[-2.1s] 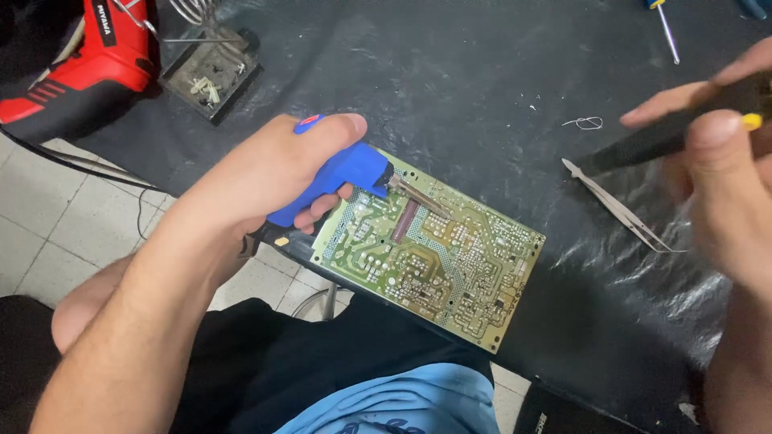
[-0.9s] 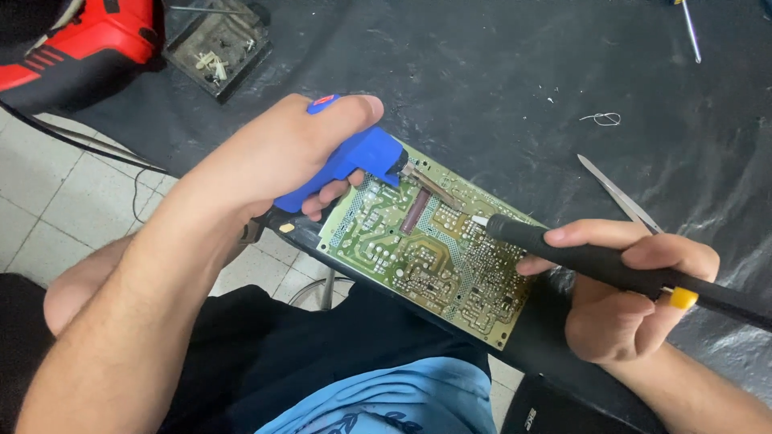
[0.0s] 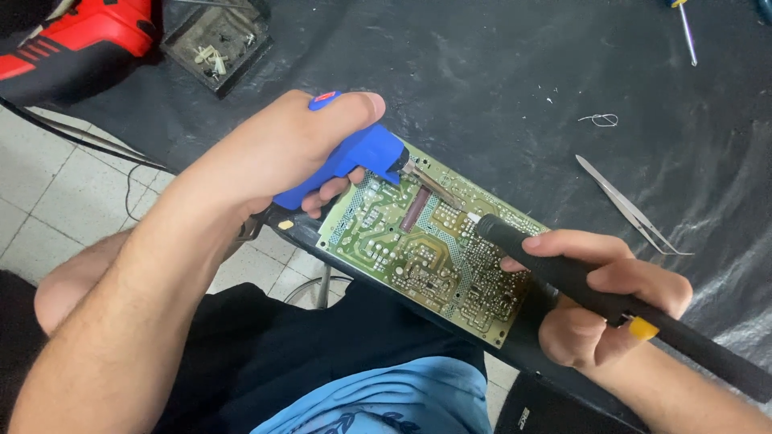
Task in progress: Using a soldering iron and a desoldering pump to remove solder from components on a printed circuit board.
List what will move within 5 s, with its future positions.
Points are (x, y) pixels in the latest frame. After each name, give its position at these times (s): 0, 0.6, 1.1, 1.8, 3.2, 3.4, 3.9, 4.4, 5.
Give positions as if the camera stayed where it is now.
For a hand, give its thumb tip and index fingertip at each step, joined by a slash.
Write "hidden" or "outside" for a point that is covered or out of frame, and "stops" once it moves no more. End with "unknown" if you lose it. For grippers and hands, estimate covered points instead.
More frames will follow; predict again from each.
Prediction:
blue soldering gun: (359, 157) (336, 133) (342, 132) (344, 134) (345, 134) (345, 135) (342, 134) (348, 135) (338, 195)
black desoldering pump with yellow button: (609, 301) (732, 185) outside outside hidden outside outside outside (641, 122)
left hand: (384, 104)/(351, 183) (350, 75)/(341, 163) (355, 79)/(346, 164) (357, 82)/(345, 164) (354, 82)/(345, 167) (355, 83)/(346, 167) (354, 82)/(342, 167) (358, 86)/(347, 170) (327, 174)/(317, 236)
right hand: (591, 310)/(608, 279) outside/(729, 177) outside outside unknown

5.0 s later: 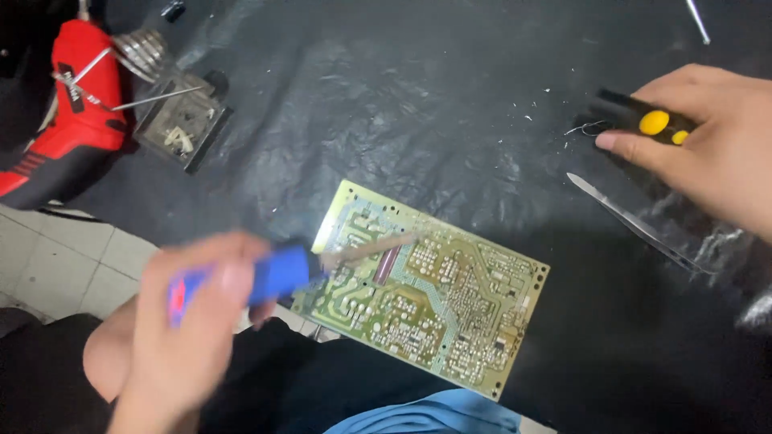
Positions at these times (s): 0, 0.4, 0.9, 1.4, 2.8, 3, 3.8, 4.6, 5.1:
blue soldering gun: (280, 272) (369, 397) (359, 398) (356, 394) (298, 305) (315, 311) (317, 304) (317, 295) (259, 312)
black desoldering pump with yellow button: (645, 119) (629, 127) (623, 128) (562, 257) (535, 270) (534, 267) (536, 261) stops
looped piece of solder wire: (587, 128) (576, 138) (572, 134) (600, 136) stops
left hand: (252, 263)/(270, 312) (388, 419)/(328, 415) outside/(327, 429) (381, 430)/(322, 422) (272, 286)/(287, 338) (292, 299)/(305, 338) (297, 287)/(308, 330) (294, 272)/(298, 333) (221, 295)/(273, 323)
right hand: (603, 135)/(615, 116) (590, 145)/(613, 129) (586, 141)/(600, 124) (525, 294)/(512, 234) (522, 317)/(504, 255) (521, 317)/(505, 253) (525, 310)/(512, 260) (527, 307)/(510, 255) (527, 301)/(509, 246)

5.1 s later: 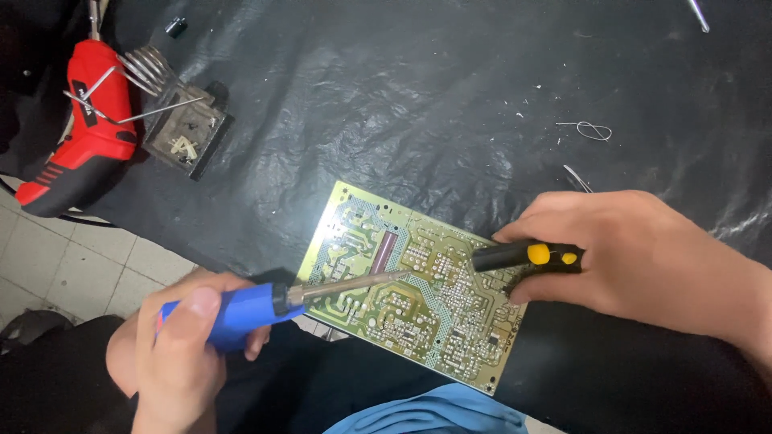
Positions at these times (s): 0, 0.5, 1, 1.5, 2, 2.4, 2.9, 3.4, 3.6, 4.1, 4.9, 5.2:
blue soldering gun: (251, 309) (208, 353) (322, 383) (358, 395) (361, 365) (344, 285) (330, 226) (295, 234) (318, 219) stops
black desoldering pump with yellow button: (528, 256) (684, 109) (625, 111) (613, 167) (551, 249) (526, 255) (530, 268) (552, 215) (538, 230) (514, 240) stops
green printed circuit board: (414, 287) (409, 287) (409, 287) (409, 287) (409, 287) (410, 280) (406, 276) stops
looped piece of solder wire: (589, 130) (589, 130) (573, 125) (548, 178) hidden hidden hidden hidden hidden hidden hidden hidden
left hand: (213, 292)/(266, 319) (165, 356)/(242, 380) (323, 409)/(334, 362) (355, 433)/(362, 394) (360, 380)/(366, 365) (318, 257)/(306, 336) (328, 174)/(323, 247) (276, 188)/(300, 261) (305, 171)/(317, 249) (310, 168)/(323, 247) stops
right hand: (517, 298)/(500, 243) (619, 133)/(646, 106) (587, 137)/(616, 118) (576, 180)/(595, 158) (535, 270)/(524, 255) (517, 270)/(502, 255) (525, 288)/(515, 271) (529, 240)/(527, 215) (521, 243)/(521, 234) (508, 245)/(507, 242) stops

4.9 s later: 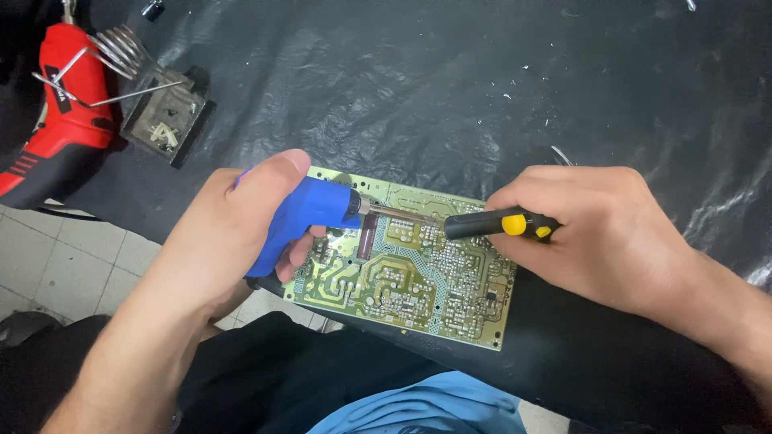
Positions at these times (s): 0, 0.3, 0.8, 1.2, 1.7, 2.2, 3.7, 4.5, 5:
black desoldering pump with yellow button: (504, 224) (503, 225) (500, 227) (501, 228) (502, 223) (604, 71) (709, 82) (666, 171) (629, 208)
looped piece of solder wire: hidden hidden hidden hidden hidden (562, 89) (578, 90) stops
right hand: (498, 230)/(498, 228) (500, 229)/(498, 229) (493, 228)/(494, 229) (493, 228)/(493, 232) (499, 227)/(495, 224) (572, 95)/(594, 88) (771, 43)/(646, 114) (674, 181)/(686, 140) (608, 211)/(621, 192)

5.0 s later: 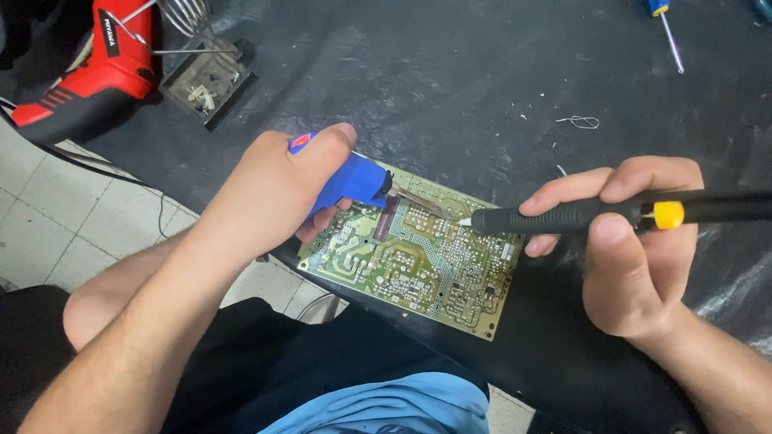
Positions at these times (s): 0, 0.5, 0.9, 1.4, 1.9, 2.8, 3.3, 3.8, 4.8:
blue soldering gun: (353, 180) (352, 181) (352, 181) (319, 175) (303, 179) (282, 184) (263, 169) stops
black desoldering pump with yellow button: (627, 213) (616, 235) (605, 297) (693, 162) (728, 150) outside (771, 130) (771, 126) outside
left hand: (348, 131)/(336, 212) (348, 130)/(339, 211) (348, 131)/(336, 212) (307, 121)/(317, 206) (289, 129)/(302, 207) (267, 137)/(284, 210) (236, 120)/(277, 202) (237, 118)/(285, 197) (233, 121)/(277, 200)
right hand: (611, 213)/(620, 202) (590, 239)/(605, 219) (568, 305)/(597, 277) outside/(675, 152) unknown

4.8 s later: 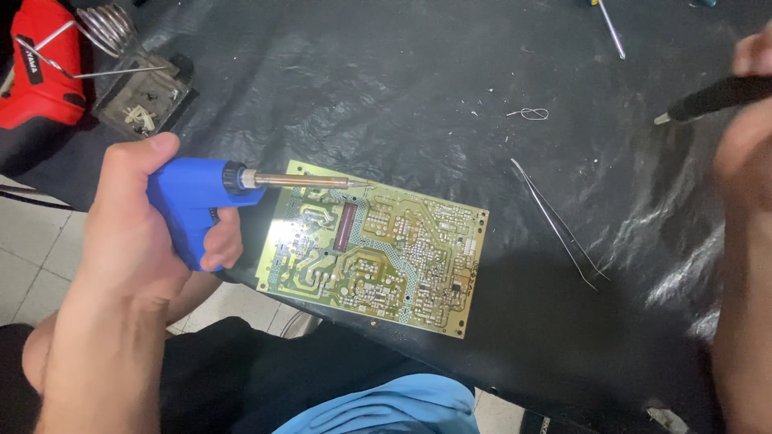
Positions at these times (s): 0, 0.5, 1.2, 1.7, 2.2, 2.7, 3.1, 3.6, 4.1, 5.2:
blue soldering gun: (200, 187) (209, 190) (185, 271) (151, 330) (179, 339) (215, 322) (248, 191) (290, 195) (296, 193) (298, 194)
black desoldering pump with yellow button: (724, 96) (560, 108) (499, 274) (373, 388) (422, 359) (552, 246) (555, 212) (523, 225) (516, 231) (509, 235)
looped piece of solder wire: (531, 115) (516, 113) hidden hidden hidden (463, 236) (492, 212) (469, 223) (462, 229) (459, 231)
left hand: (165, 140)/(224, 218) (179, 144)/(212, 219) (307, 322)/(233, 268) (227, 357)/(185, 337) (251, 369)/(214, 351) (247, 405)/(246, 311) (249, 144)/(240, 218) (299, 155)/(279, 224) (304, 152)/(282, 221) (309, 152)/(284, 221)
right hand: outside/(759, 84) (536, 118)/(552, 101) (420, 270)/(420, 258) (339, 342)/(328, 348) (352, 371)/(350, 336) (482, 251)/(477, 238) (504, 213)/(508, 217) (490, 225)/(485, 235) (492, 237)/(477, 235) (487, 245)/(475, 234)

